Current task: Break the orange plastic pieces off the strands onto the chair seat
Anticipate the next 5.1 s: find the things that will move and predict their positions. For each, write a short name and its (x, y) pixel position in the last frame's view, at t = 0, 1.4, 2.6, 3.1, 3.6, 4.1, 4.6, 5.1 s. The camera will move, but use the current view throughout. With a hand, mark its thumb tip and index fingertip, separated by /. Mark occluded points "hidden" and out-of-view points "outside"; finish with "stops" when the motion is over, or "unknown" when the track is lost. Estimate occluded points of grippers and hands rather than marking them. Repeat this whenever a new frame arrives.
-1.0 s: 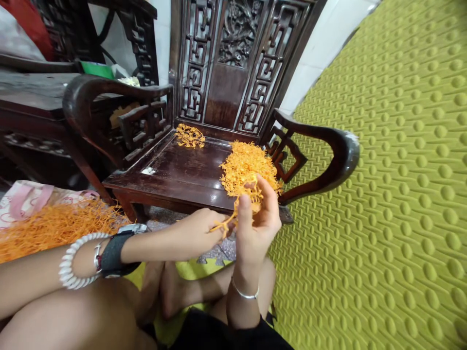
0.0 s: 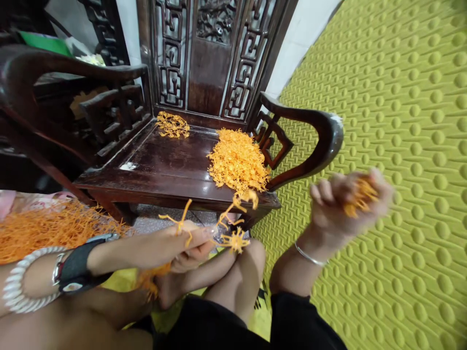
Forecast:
orange plastic branching strand: (201, 236) (210, 227) (173, 210) (179, 209) (170, 204) (171, 174) (168, 159) (167, 166)
left hand: (215, 228)/(186, 252) (244, 205)/(217, 228) (188, 191)/(173, 221) (191, 188)/(181, 215) (174, 181)/(163, 197) (173, 151)/(162, 167) (166, 142)/(171, 149) (139, 117)/(162, 148)
right hand: (368, 168)/(361, 195) (252, 167)/(251, 197) (214, 155)/(213, 158) (204, 163)/(212, 190) (252, 123)/(240, 144) (233, 160)/(233, 155) (222, 170)/(219, 156) (193, 233)/(186, 211)

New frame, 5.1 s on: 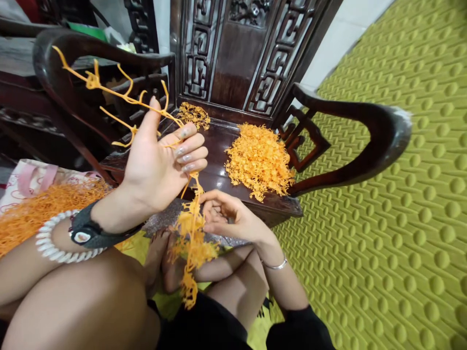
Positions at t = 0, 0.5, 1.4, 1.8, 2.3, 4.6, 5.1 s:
orange plastic branching strand: (182, 156) (207, 174) (221, 195) (224, 196) (229, 203) (201, 232) (193, 195)
left hand: (159, 101)/(178, 134) (226, 132)/(232, 165) (228, 198)/(226, 195) (242, 191)/(231, 191) (244, 221)/(234, 214) (194, 237)/(161, 253) (187, 199)/(162, 226)
right hand: (203, 230)/(198, 205) (216, 203)/(231, 212) (256, 199)/(262, 188) (232, 207)/(237, 200) (252, 190)/(239, 187) unknown

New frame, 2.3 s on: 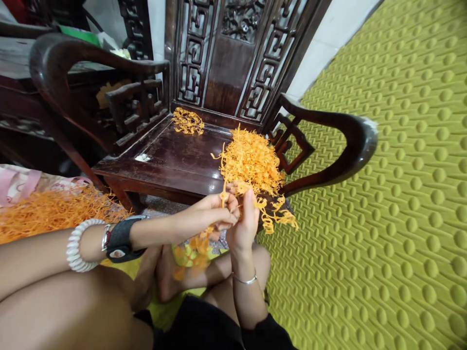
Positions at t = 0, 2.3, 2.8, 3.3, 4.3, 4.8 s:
orange plastic branching strand: (228, 204) (204, 232) (197, 197) (190, 184) (282, 214) (257, 241)
left hand: (243, 220)/(233, 214) (198, 237)/(165, 255) (192, 200)/(167, 227) (188, 179)/(172, 205) (275, 216)/(231, 248) (268, 244)/(222, 266)

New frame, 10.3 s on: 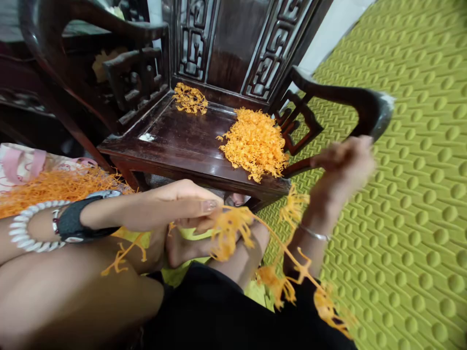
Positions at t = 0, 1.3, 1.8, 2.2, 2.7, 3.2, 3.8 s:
orange plastic branching strand: (237, 228) (225, 235) (210, 215) (198, 200) (170, 179) (182, 193) (171, 196)
left hand: (221, 204)/(195, 225) (228, 234)/(203, 248) unknown

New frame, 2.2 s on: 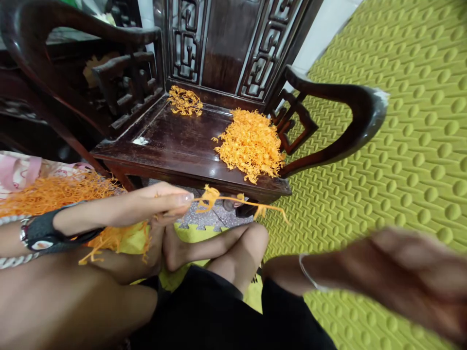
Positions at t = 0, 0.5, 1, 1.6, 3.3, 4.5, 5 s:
orange plastic branching strand: (186, 204) (155, 184) (169, 198) (157, 201) hidden hidden hidden
orange plastic branching strand: (185, 101) (185, 101) (185, 101) (185, 101) (185, 101) (210, 41) (271, 108)
left hand: (189, 198)/(166, 213) (186, 164)/(165, 183) (206, 172)/(190, 184) (197, 180)/(172, 196) unknown

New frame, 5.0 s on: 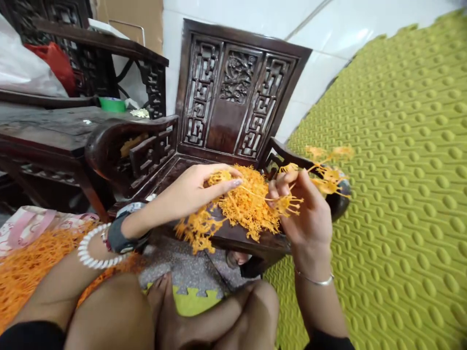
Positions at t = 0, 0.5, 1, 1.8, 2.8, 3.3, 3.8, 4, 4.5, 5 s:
orange plastic branching strand: (259, 194) (305, 281) (225, 266) (227, 284) (235, 272) (202, 315) (223, 338) (211, 294) (189, 299) (205, 306)
left hand: (239, 184)/(242, 177) (297, 315)/(291, 286) (252, 247)/(248, 264) (250, 262)/(249, 268) (255, 276)/(249, 294) (238, 303)/(218, 317) (229, 324)/(201, 349) (223, 292)/(218, 327) (215, 287)/(207, 321) (233, 291)/(209, 306)
right hand: (302, 169)/(286, 185) (324, 251)/(276, 224) (251, 272)/(246, 257) (241, 278)/(236, 294) (308, 298)/(338, 290) (238, 295)/(235, 275) outside (398, 331)/(361, 343) (257, 266)/(256, 270) (247, 262)/(240, 287)

